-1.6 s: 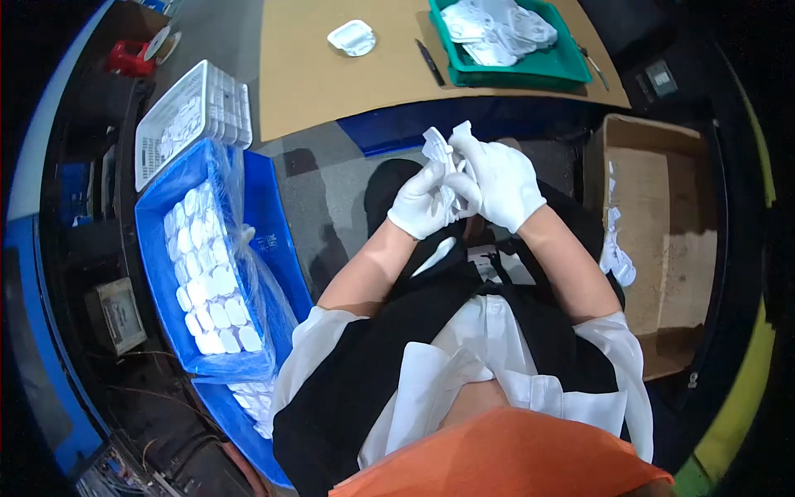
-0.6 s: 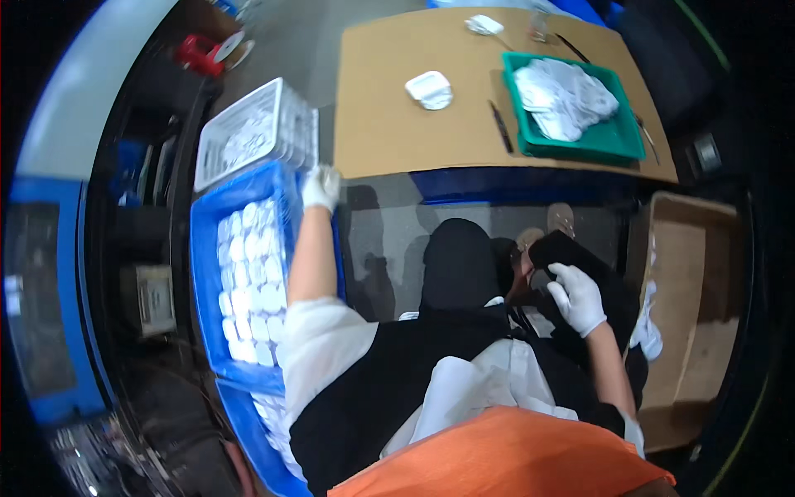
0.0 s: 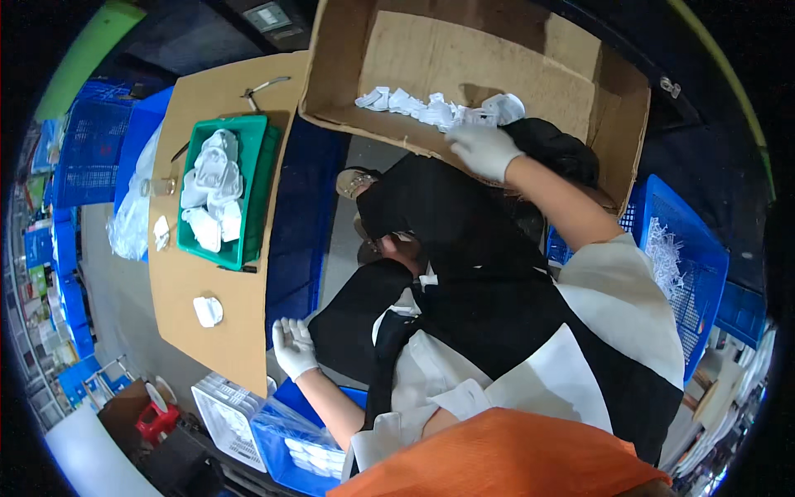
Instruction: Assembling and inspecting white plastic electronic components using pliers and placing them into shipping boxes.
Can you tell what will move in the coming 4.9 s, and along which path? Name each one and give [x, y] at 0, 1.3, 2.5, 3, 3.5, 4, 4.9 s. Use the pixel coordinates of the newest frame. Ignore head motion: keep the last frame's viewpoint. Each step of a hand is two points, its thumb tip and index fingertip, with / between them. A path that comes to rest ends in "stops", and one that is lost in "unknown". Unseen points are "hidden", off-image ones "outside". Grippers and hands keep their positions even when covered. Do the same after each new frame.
large bunch of flat white plastic offcuts: [416, 108] [416, 108] [432, 110] [435, 115] [408, 103] [405, 109] [385, 112]
left hand: [273, 329]/[277, 321] [440, 152]/[428, 157] [456, 142]/[449, 113] [437, 115]/[433, 108] [405, 99]/[406, 95] [400, 88]/[417, 93] [367, 93]/[377, 93]
right hand: [456, 145]/[453, 141] [668, 206]/[668, 209] [465, 127]/[455, 109] [459, 130]/[459, 124] [453, 102]/[452, 103] [403, 83]/[404, 85] [443, 108]/[444, 105]

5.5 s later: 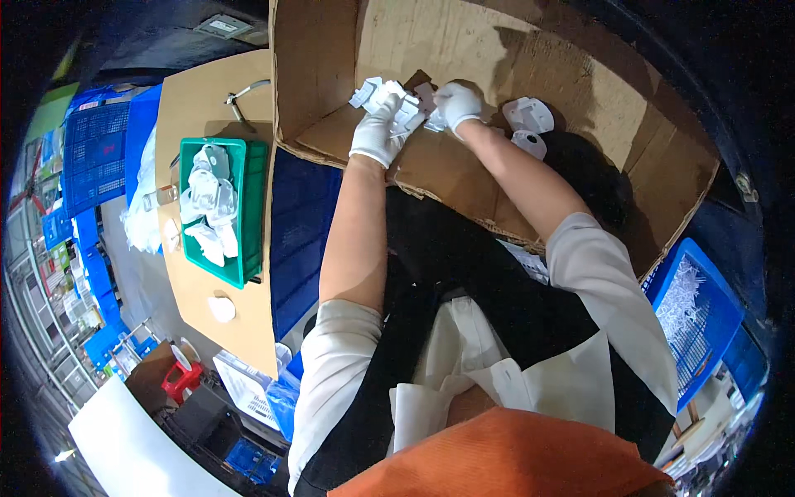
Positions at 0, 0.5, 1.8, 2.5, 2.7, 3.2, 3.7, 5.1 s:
large bunch of flat white plastic offcuts: [400, 108] [392, 110] [375, 102] [384, 100] [367, 107] [337, 154] [423, 208] [427, 197]
left hand: [392, 95]/[394, 89] [383, 96]/[397, 86] [355, 92]/[371, 83] [370, 88]/[379, 78] [349, 96]/[365, 85] [291, 154]/[322, 119] [378, 190]/[400, 198] [402, 195]/[424, 177]
right hand: [432, 96]/[434, 93] [397, 84]/[391, 74] [451, 123]/[441, 116] [400, 83]/[401, 80] [372, 70]/[377, 90] [437, 97]/[438, 91] [420, 100]/[430, 84] [432, 115]/[435, 111]

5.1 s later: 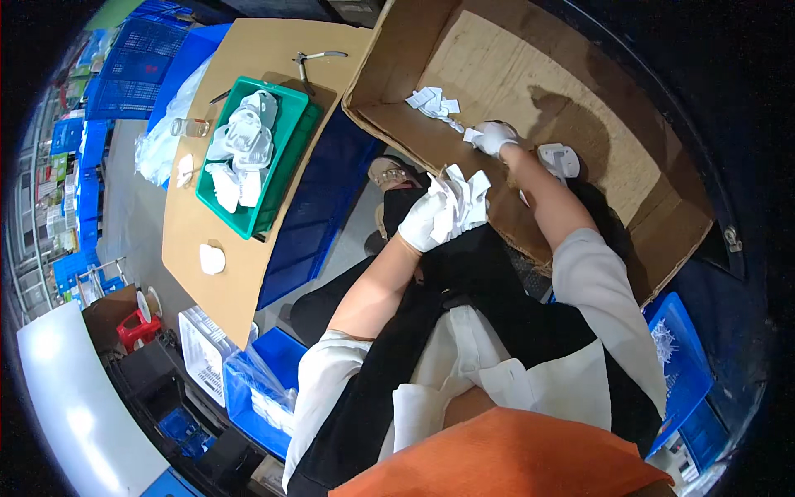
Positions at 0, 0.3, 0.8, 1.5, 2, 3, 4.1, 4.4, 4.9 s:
large bunch of flat white plastic offcuts: [460, 201] [461, 200] [453, 224] [366, 239] [349, 264] [384, 227] [385, 204] [407, 202] [409, 202]
left hand: [440, 192]/[461, 183] [449, 196]/[462, 179] [454, 244]/[458, 226] [336, 223]/[362, 215] [324, 242]/[338, 250] [350, 234]/[364, 214] [377, 194]/[397, 183] [404, 197]/[406, 184] [409, 199]/[412, 188]
right hand: [472, 137]/[474, 135] [484, 122]/[485, 122] [464, 211]/[456, 195] [456, 194]/[454, 184] [441, 265]/[412, 245] [468, 123]/[477, 120] [408, 213]/[406, 204] [441, 114]/[445, 107] [465, 86]/[465, 83]

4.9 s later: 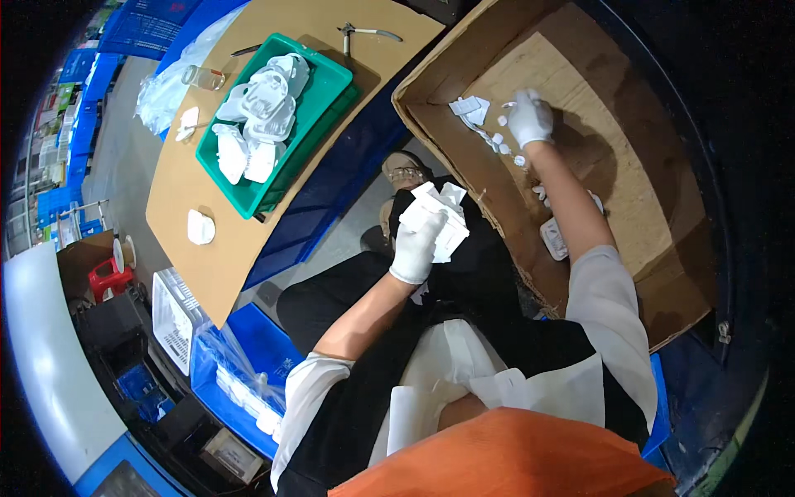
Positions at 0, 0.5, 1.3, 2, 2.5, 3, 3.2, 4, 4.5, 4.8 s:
large bunch of flat white plastic offcuts: [440, 217] [447, 216] [451, 213] [450, 213] [437, 208] [381, 199] [333, 225] [227, 332] [165, 331] hidden
left hand: [441, 215]/[446, 203] [447, 217]/[449, 203] [449, 213]/[453, 201] [447, 213]/[452, 202] [434, 203]/[437, 191] [352, 216]/[360, 192] [298, 257]/[307, 223] [214, 351]/[211, 333] [154, 351]/[154, 341] [247, 321]/[252, 321]
right hand: [515, 108]/[515, 104] [472, 101]/[481, 96] [478, 122]/[475, 123] [462, 107]/[460, 108] [479, 117]/[468, 109] [374, 216]/[381, 188] [326, 246]/[325, 221] [262, 290]/[256, 280] [392, 241]/[391, 236] [398, 232]/[400, 227]

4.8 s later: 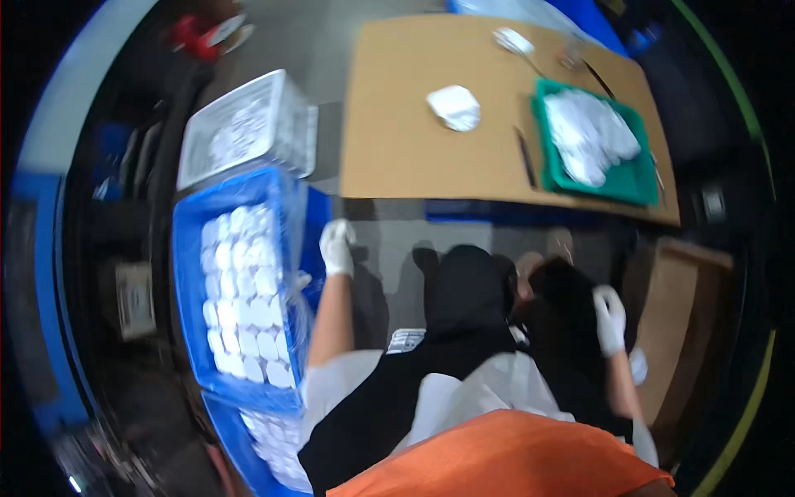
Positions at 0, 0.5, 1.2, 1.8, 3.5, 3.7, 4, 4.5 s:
handful of small round white plastic bits: [635, 296] [635, 296] [635, 296] [616, 284] hidden hidden hidden hidden
left hand: [340, 221]/[343, 225] [399, 245]/[401, 246] [642, 281]/[643, 270] [616, 273]/[625, 257] outside outside [578, 496]/[569, 492] [589, 349]/[589, 354]
right hand: [597, 297]/[595, 294] [607, 317]/[607, 314] [610, 333]/[602, 337] [611, 295]/[611, 293] outside outside outside [628, 366]/[630, 361]

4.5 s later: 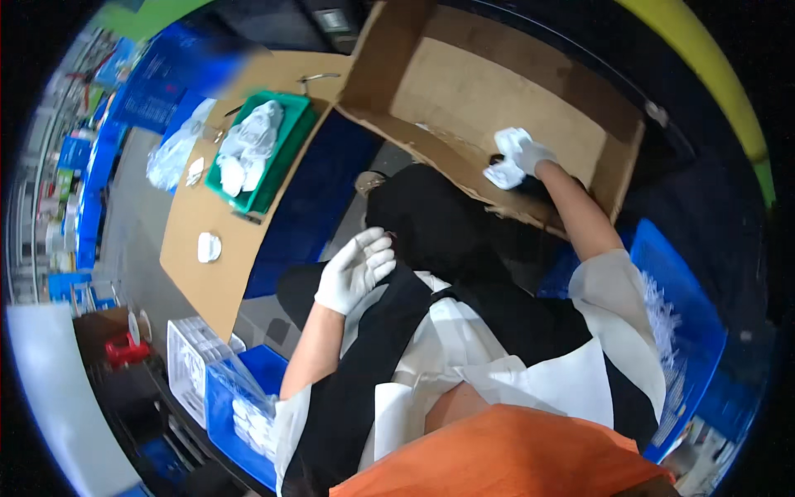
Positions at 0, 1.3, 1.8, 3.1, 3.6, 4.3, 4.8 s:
white hinged plastic housing: [508, 158] [260, 228] [224, 243] [218, 290] [225, 269] [268, 206] [247, 182]
white-handled cutting pliers: [311, 80] [321, 78] [337, 73] [259, 255] [269, 252] [332, 195] [319, 121]
left hand: [352, 241]/[379, 233] [260, 231]/[255, 211] [212, 249]/[220, 223] [233, 345]/[192, 258] [225, 306]/[210, 239] [244, 206]/[260, 182] [247, 189]/[248, 185]
right hand: [512, 152]/[514, 146] [316, 89]/[331, 69] [335, 68]/[348, 64] [289, 222]/[247, 227] [293, 219]/[271, 216] [356, 184]/[347, 180] [331, 134]/[332, 127]

